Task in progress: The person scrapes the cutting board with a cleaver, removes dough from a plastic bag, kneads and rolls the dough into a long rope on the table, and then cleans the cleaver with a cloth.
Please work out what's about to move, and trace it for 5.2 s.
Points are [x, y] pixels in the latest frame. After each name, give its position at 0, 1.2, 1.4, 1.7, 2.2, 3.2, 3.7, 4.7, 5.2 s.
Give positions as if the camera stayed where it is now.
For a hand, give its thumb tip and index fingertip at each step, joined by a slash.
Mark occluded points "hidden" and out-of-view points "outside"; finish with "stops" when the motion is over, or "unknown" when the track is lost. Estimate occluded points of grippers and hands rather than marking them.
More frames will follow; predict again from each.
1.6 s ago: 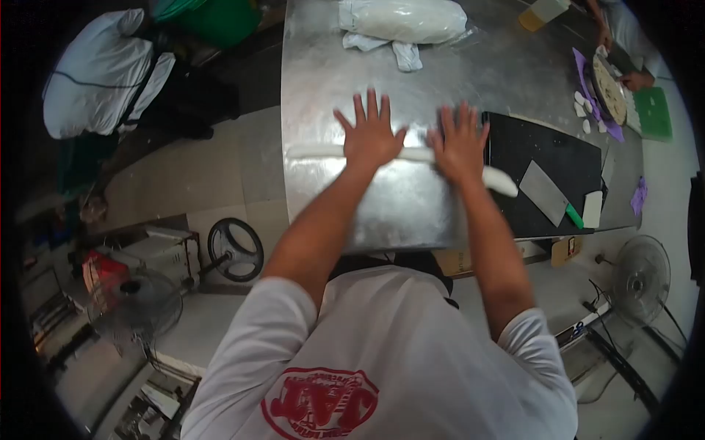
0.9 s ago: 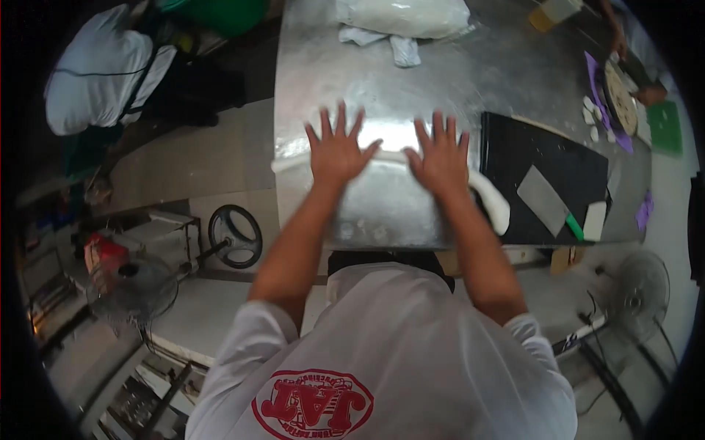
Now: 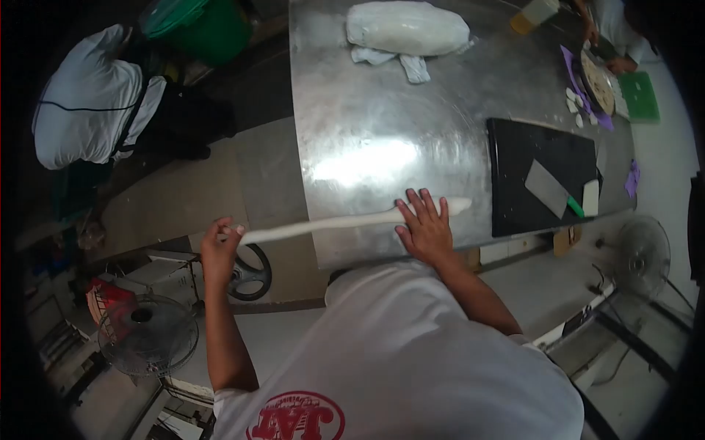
long white dough rope: [352, 221] [398, 209] [414, 218] [399, 190] [355, 241] [382, 315] [387, 304] [330, 253] [331, 221]
left hand: [240, 228]/[232, 222] [412, 204]/[403, 173] [435, 243]/[422, 215] [433, 135]/[405, 105] [415, 213]/[409, 199] [473, 233]/[441, 202] [469, 226]/[436, 200] [418, 163]/[390, 136] [381, 132]/[362, 102]
right hand: [397, 229]/[399, 202] [436, 214]/[448, 179] [446, 250]/[449, 216] [442, 143]/[450, 115] [450, 207]/[453, 195] unknown

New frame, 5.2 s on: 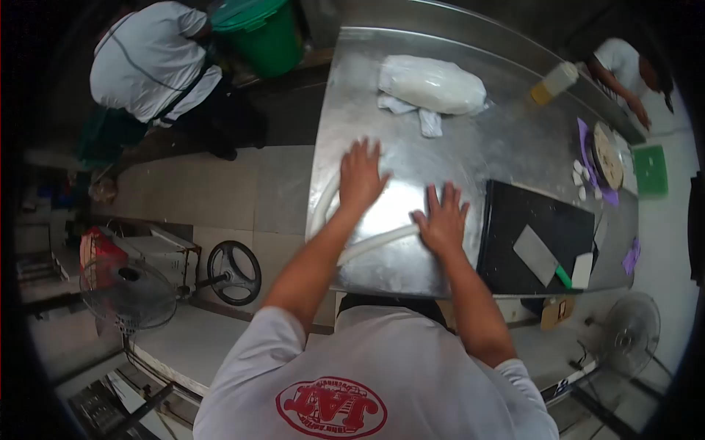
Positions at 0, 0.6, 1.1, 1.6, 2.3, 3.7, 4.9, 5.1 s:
long white dough rope: [317, 229] [327, 239] [332, 250] [323, 238] [328, 200] [340, 232] stops
green-handled cleaver: [540, 257] [540, 257] [531, 253] [532, 267] [539, 299] [574, 273] [564, 272] [534, 282]
left hand: [386, 173]/[375, 143] [453, 195]/[439, 165] [445, 269]/[430, 238] [431, 170]/[408, 148] [451, 161]/[438, 134] [574, 317]/[568, 306] [577, 302]/[574, 297] [545, 317]/[542, 311]
right hand: [416, 212]/[433, 186] [498, 284]/[506, 267] [558, 281]/[564, 262] [545, 304]/[549, 298] [530, 325]/[512, 321] [572, 305]/[559, 308] [580, 291]/[577, 289] [595, 258]/[603, 257]

